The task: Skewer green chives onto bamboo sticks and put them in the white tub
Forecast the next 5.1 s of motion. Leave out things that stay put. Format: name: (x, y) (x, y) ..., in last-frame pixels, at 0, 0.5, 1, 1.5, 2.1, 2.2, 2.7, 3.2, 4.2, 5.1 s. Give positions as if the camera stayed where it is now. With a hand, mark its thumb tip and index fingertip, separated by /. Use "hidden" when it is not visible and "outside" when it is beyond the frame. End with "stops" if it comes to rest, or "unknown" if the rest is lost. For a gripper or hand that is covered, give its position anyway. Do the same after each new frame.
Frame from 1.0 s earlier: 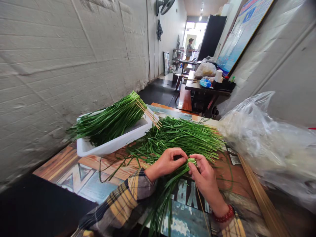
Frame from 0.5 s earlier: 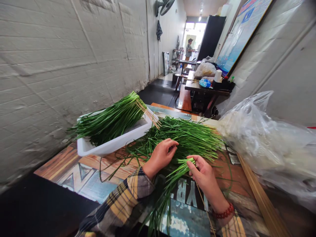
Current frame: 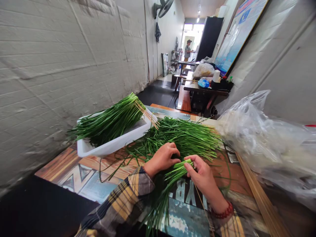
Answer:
left hand: (179, 162)/(179, 159) (174, 150)/(177, 152) (170, 144)/(174, 137) (179, 164)/(181, 162) (171, 143)/(173, 143) (170, 146)/(177, 144) (180, 149)/(180, 145) (187, 159)/(187, 156) (184, 154)/(185, 156) (185, 155)/(184, 159)

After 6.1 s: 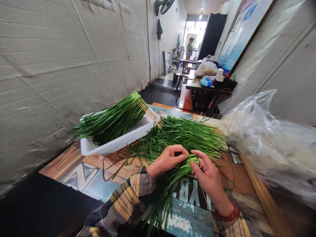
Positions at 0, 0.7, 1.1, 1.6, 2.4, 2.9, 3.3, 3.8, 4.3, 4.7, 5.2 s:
left hand: (189, 156)/(189, 160) (191, 158)/(191, 161) (189, 156)/(188, 162) (190, 154)/(186, 160) (192, 156)/(186, 166) (188, 149)/(185, 158) (191, 154)/(186, 163) (190, 154)/(187, 162) (194, 166)/(193, 171) (192, 162)/(189, 169) (193, 160)/(191, 166)
right hand: (191, 162)/(192, 152) (192, 161)/(192, 157) (194, 160)/(192, 151) (191, 163)/(187, 170) (191, 163)/(188, 171) (191, 164)/(188, 173) (191, 163)/(189, 174) (192, 161)/(190, 164) (196, 158)/(194, 164) (194, 157)/(194, 163) (194, 159)/(195, 166)

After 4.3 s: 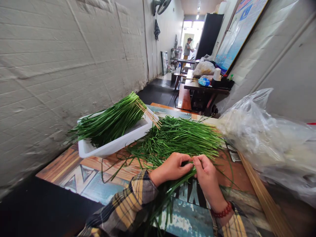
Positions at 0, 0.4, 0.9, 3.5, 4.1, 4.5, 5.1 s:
bunch of green chives on a bamboo skewer: (174, 185) (174, 183) (174, 182) (180, 177) (190, 173) (188, 174) (185, 174)
left hand: (193, 165)/(192, 170) (191, 162)/(188, 168) (192, 159)/(190, 166) (162, 135)/(175, 129) (196, 142)/(196, 139) (197, 135)/(199, 130) (174, 148)/(176, 147)
right hand: (195, 158)/(193, 163) (193, 157)/(193, 162) (193, 158)/(194, 165) (205, 154)/(203, 161) (215, 153)/(209, 158) (215, 153)/(210, 159) (210, 154)/(207, 159)

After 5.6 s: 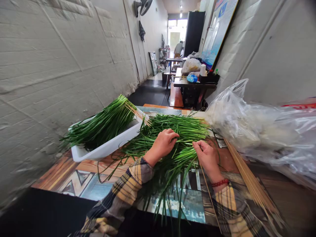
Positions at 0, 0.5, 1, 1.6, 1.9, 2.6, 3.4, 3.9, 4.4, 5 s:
bunch of green chives on a bamboo skewer: (178, 165) (176, 165) (175, 165) (174, 164) (174, 164) (173, 165) (171, 167) stops
single green chive stalk: hidden hidden hidden hidden (177, 137) (164, 129) (173, 136) (179, 146) stops
left hand: (176, 140)/(180, 138) (174, 148)/(179, 152) (174, 145)/(175, 147) (172, 149)/(178, 153) (174, 140)/(177, 141) (166, 132)/(169, 129) (173, 138)/(174, 138) (179, 146)/(180, 148) stops

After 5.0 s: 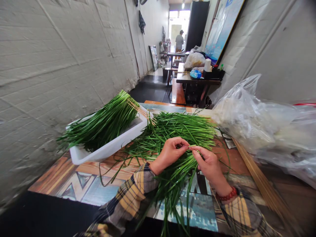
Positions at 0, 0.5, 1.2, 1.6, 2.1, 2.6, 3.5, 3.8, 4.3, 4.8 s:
left hand: (188, 147)/(190, 149) (188, 147)/(190, 149) (190, 149)/(190, 151) (191, 150)/(191, 153) (180, 140)/(183, 140) (183, 149)/(184, 151) (183, 146)/(184, 148) (184, 145)/(185, 146) (179, 145)/(182, 147) (189, 149)/(190, 149)
right hand: (193, 151)/(188, 149) (194, 151)/(188, 149) (194, 151)/(193, 142) (193, 152)/(193, 145) (195, 149)/(192, 146) (193, 151)/(190, 152) (196, 149)/(193, 148) stops

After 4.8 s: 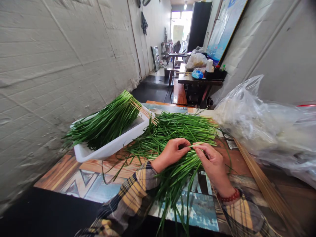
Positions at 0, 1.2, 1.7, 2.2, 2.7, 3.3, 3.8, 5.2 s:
left hand: (190, 148)/(191, 149) (190, 146)/(193, 148) (190, 148)/(193, 149) (192, 151)/(193, 154) (191, 151)/(191, 153) (185, 139)/(189, 136) (180, 133)/(186, 129) (188, 148)/(189, 150)
right hand: (197, 150)/(193, 149) (196, 150)/(192, 148) (196, 150)/(197, 140) (196, 151)/(197, 145) (205, 147)/(198, 145) (194, 150)/(193, 149) (192, 152)/(191, 152) (193, 152)/(190, 150)

